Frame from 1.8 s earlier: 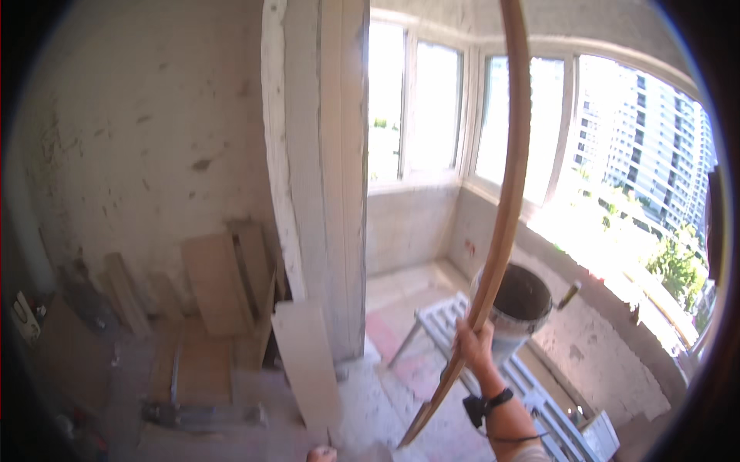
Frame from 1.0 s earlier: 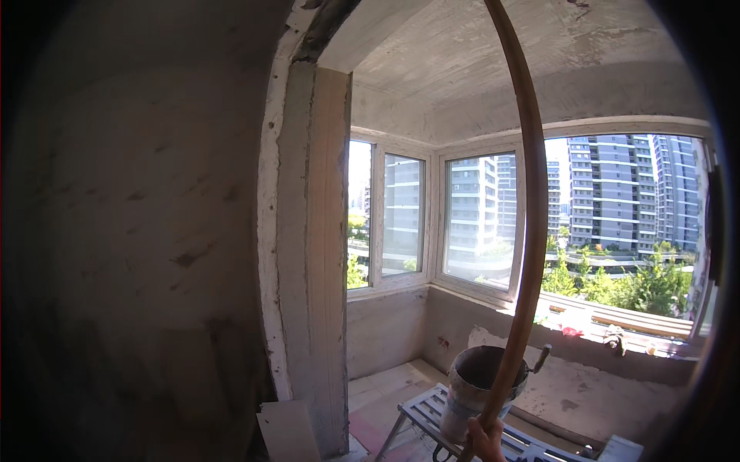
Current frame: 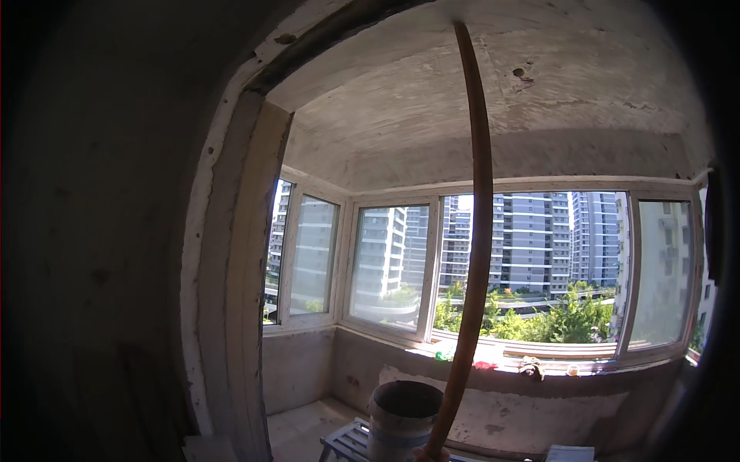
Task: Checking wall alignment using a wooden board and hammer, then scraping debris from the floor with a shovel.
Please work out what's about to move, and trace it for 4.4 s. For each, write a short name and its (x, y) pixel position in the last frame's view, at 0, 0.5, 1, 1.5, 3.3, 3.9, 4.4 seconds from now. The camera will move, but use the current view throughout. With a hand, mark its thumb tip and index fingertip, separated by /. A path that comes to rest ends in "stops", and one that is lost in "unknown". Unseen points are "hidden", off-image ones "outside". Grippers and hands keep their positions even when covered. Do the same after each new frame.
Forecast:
long wooden board: (479, 271) (493, 297) (550, 450) (604, 457) hidden hidden hidden
right hand: (420, 451)/(419, 461) (423, 457)/outside outside outside unknown

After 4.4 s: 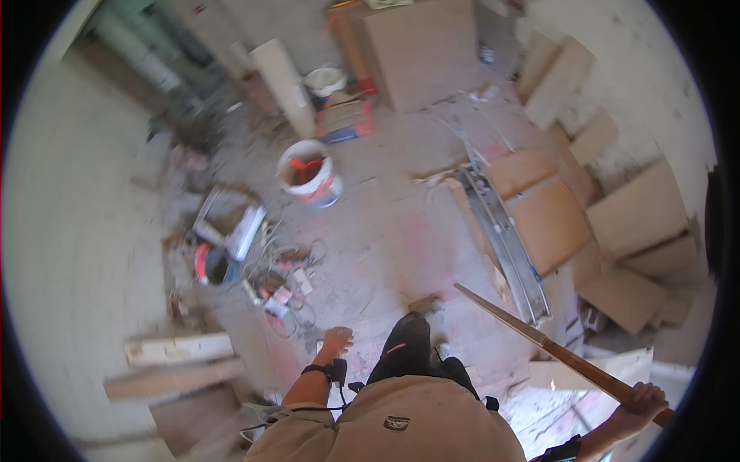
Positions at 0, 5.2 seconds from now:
long wooden board: (590, 372) (396, 407)
left hand: (351, 327)/(350, 329) (517, 407)/(523, 405)

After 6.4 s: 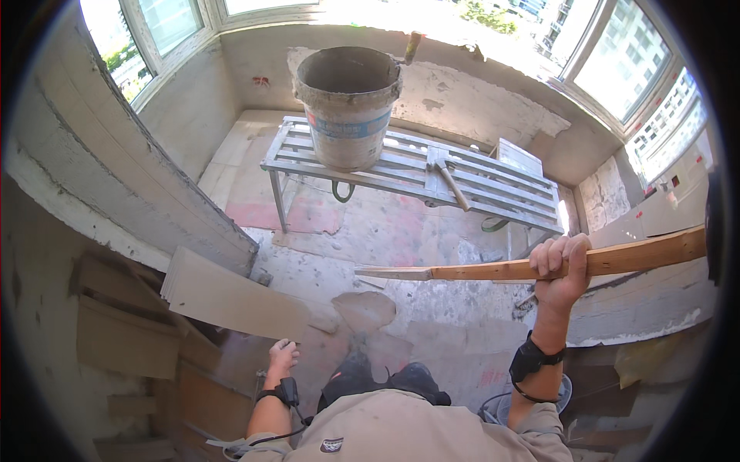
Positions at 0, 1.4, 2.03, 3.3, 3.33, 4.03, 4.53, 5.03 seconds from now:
long wooden board: (613, 259) (536, 75) outside (336, 95) (326, 98) (302, 102) (328, 73) outside
left hand: (294, 341)/(287, 337) (310, 353)/(313, 355) (315, 318)/(318, 321) (319, 377)/(314, 376) (319, 376)/(314, 375) (328, 381)/(322, 382) (322, 360)/(319, 360) (316, 341)/(314, 340)
right hand: (585, 241)/(569, 255) (451, 168)/(454, 176) (410, 137)/(400, 141) (323, 165)/(337, 170) (317, 169)/(329, 173) (296, 169)/(311, 173) (321, 141)/(334, 147) (334, 143)/(339, 147)

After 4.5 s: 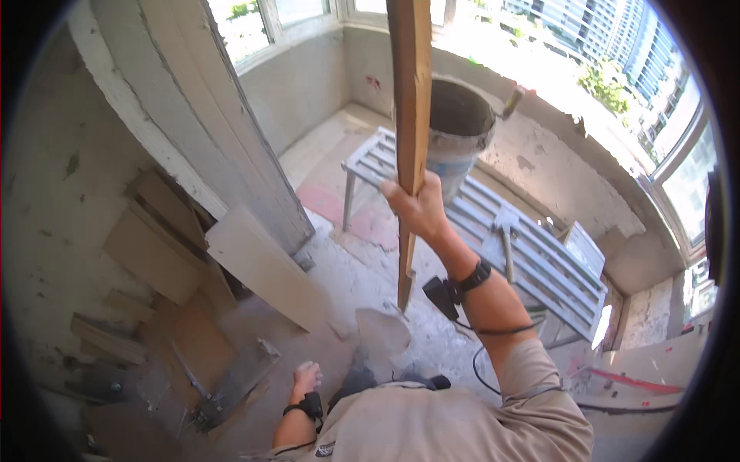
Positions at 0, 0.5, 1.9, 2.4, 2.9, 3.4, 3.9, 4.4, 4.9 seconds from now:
long wooden board: (413, 121) outside outside outside outside outside outside outside outside
left hand: (317, 363)/(315, 363) (322, 346)/(321, 344) (315, 321)/(316, 324) (313, 324)/(315, 329) (308, 375)/(310, 380) (307, 327)/(309, 333) (357, 17)/(346, 17) outside outside
right hand: (386, 184)/(397, 193) (398, 189)/(402, 194) (399, 173)/(405, 175) (413, 177)/(416, 182) (407, 174)/(412, 178) (421, 177)/(419, 172) (411, 158)/(417, 156) (386, 162)/(394, 158) (384, 172)/(390, 162)

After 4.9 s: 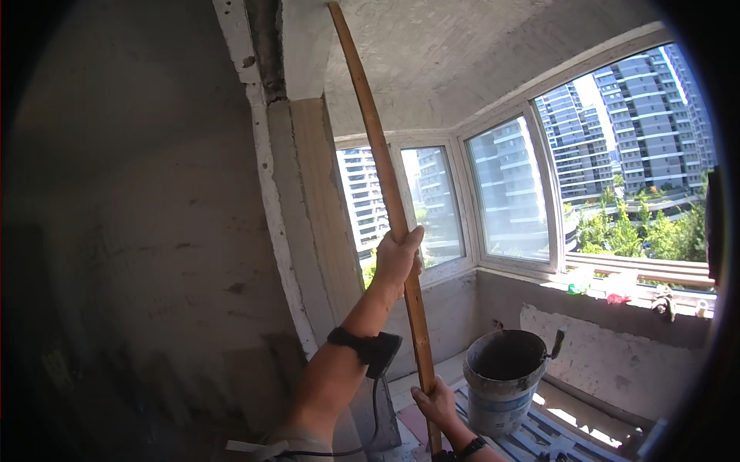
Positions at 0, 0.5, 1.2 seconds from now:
long wooden board: (400, 231) (397, 320) (405, 328)
left hand: (420, 225)/(414, 236) (386, 240)/(383, 238) (407, 241)/(402, 254)
right hand: (415, 386)/(428, 382) (473, 435)/(484, 430) outside

